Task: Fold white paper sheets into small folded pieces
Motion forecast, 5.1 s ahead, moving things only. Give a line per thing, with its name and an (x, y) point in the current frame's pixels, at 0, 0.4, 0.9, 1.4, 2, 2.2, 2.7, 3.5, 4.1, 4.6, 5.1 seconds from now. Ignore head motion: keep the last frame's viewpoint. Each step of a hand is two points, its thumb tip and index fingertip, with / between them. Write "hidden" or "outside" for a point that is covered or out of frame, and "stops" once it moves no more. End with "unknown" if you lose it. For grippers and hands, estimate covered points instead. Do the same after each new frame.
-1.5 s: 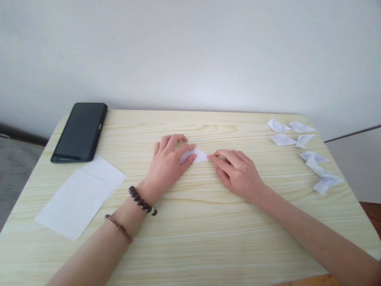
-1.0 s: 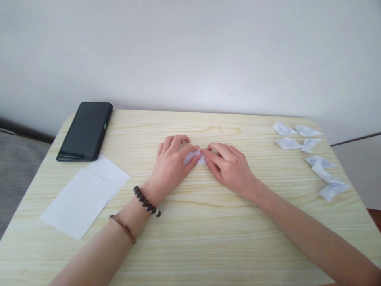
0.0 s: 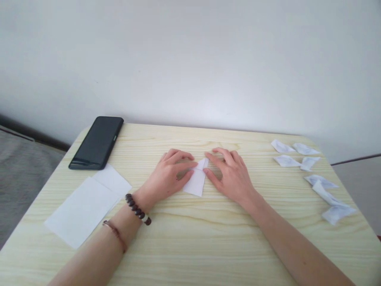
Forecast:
small folded white paper: (196, 180) (200, 166) (199, 162) (198, 163) (198, 162) (200, 162) (203, 160) (200, 162) stops
left hand: (191, 170)/(198, 167) (186, 168)/(194, 160) (192, 175)/(196, 164) (191, 170)/(193, 164) (192, 168)/(192, 165) (194, 171)/(196, 167) (195, 173)/(200, 167) (198, 172)/(201, 170) (200, 179)/(209, 172) stops
right hand: (206, 169)/(206, 154) (204, 179)/(205, 161) (209, 171)/(206, 170) (205, 179)/(203, 170) (207, 174)/(203, 169) (210, 172)/(206, 172) (211, 167)/(210, 169) (212, 166)/(213, 169) (212, 164)/(215, 167) stops

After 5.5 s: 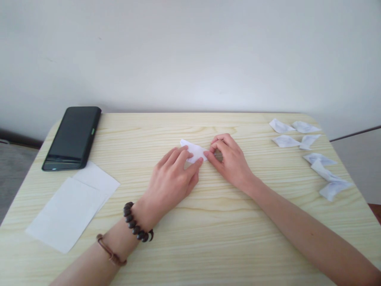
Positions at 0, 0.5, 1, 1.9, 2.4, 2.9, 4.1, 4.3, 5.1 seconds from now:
small folded white paper: (195, 153) (197, 153) (197, 153) (198, 153) (198, 153) (199, 153) (199, 155) (196, 157) (195, 162)
left hand: (196, 169)/(202, 162) (197, 170)/(203, 163) (196, 169)/(202, 162) (196, 172)/(202, 166) (197, 171)/(203, 166) (196, 171)/(201, 167) (192, 166)/(200, 160) (191, 163)/(190, 146) (188, 160)/(191, 153)
right hand: (206, 152)/(211, 155) (210, 158)/(208, 152) (216, 156)/(213, 151) (205, 160)/(208, 152) (209, 159)/(208, 151) (218, 152)/(211, 145) (205, 159)/(203, 144) (203, 160)/(201, 148) (203, 164)/(202, 155)

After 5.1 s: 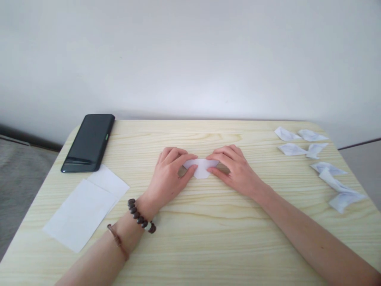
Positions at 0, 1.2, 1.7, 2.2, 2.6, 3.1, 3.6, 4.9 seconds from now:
small folded white paper: (201, 168) (203, 176) (203, 177) (203, 176) (204, 176) (203, 176) (203, 175) (204, 173)
left hand: (194, 166)/(197, 159) (195, 169)/(197, 166) (196, 170)/(199, 169) (198, 170)/(199, 167) (198, 170)/(200, 169) (197, 170)/(195, 171) (193, 169)/(197, 167) (194, 170)/(198, 161)
right hand: (209, 170)/(208, 161) (209, 173)/(206, 167) (210, 173)/(206, 171) (210, 173)/(206, 169) (209, 174)/(206, 169) (211, 172)/(207, 172) (211, 171)/(207, 170) (214, 167)/(211, 168)

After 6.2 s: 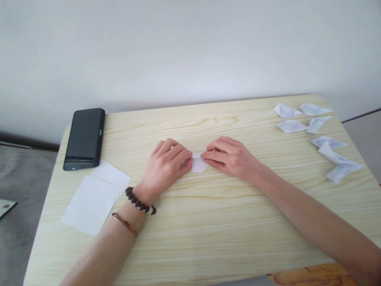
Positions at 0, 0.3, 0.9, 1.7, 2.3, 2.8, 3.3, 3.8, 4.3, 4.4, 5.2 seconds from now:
left hand: (191, 157)/(190, 161) (189, 158)/(189, 160) (187, 160)/(194, 157) (186, 166)/(195, 161) (180, 176)/(188, 165) (187, 167)/(181, 164) (190, 152)/(188, 132) (188, 151)/(189, 132) (187, 152)/(189, 134) (187, 155)/(189, 136) (199, 161)/(197, 154)
right hand: (207, 159)/(203, 160) (208, 157)/(204, 158) (210, 158)/(202, 159) (208, 160)/(205, 161) (212, 161)/(204, 160) (212, 161)/(207, 161) (206, 162)/(198, 153) (213, 153)/(210, 156) (210, 154)/(205, 153) (210, 153)/(206, 152) (209, 161)/(210, 161)

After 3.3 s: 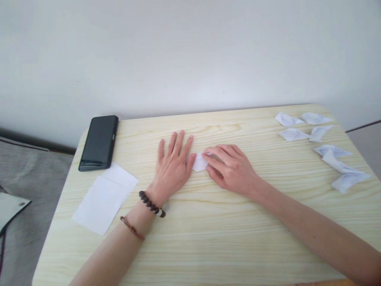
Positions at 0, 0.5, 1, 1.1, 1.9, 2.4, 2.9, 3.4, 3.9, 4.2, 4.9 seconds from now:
small folded white paper: (200, 161) (201, 160) (200, 163) (200, 162) (204, 163) (208, 166) (209, 171) (209, 169) (210, 168) (212, 168) (209, 170)
left hand: (194, 156)/(193, 138) (192, 156)/(193, 137) (191, 157)/(193, 139) (192, 159)/(194, 142) (203, 165)/(201, 159) (205, 166)/(205, 167) (208, 167)/(206, 171) (205, 166)/(206, 170) (200, 165)/(207, 165) (199, 167)/(208, 166) (203, 167)/(205, 169)
right hand: (210, 166)/(202, 157) (216, 158)/(213, 160) (213, 159)/(209, 158) (213, 158)/(209, 157) (212, 165)/(213, 166) (212, 169)/(215, 171) (212, 167)/(214, 171) (214, 166)/(215, 169) (216, 163)/(221, 167) (218, 163)/(224, 168) (215, 167)/(218, 170)

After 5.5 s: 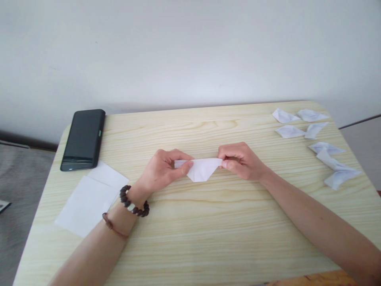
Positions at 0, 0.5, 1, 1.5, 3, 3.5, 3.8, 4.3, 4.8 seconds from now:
small folded white paper: (201, 168) (203, 156) (198, 149) (198, 148) (197, 147) (197, 147) (198, 149) stops
left hand: (193, 163)/(193, 168) (194, 159)/(196, 158) (190, 159)/(193, 157) (189, 157)/(188, 156) (188, 156)/(188, 155) (188, 156)/(189, 155) (190, 156)/(190, 156) (189, 155)/(190, 153) (189, 156)/(191, 157)
right hand: (221, 163)/(225, 169) (213, 158)/(212, 158) (211, 155)/(209, 156) (211, 152)/(213, 151) (216, 147)/(213, 149) (214, 150)/(213, 149) (210, 153)/(212, 152) (212, 151)/(213, 152) (209, 156)/(210, 157)

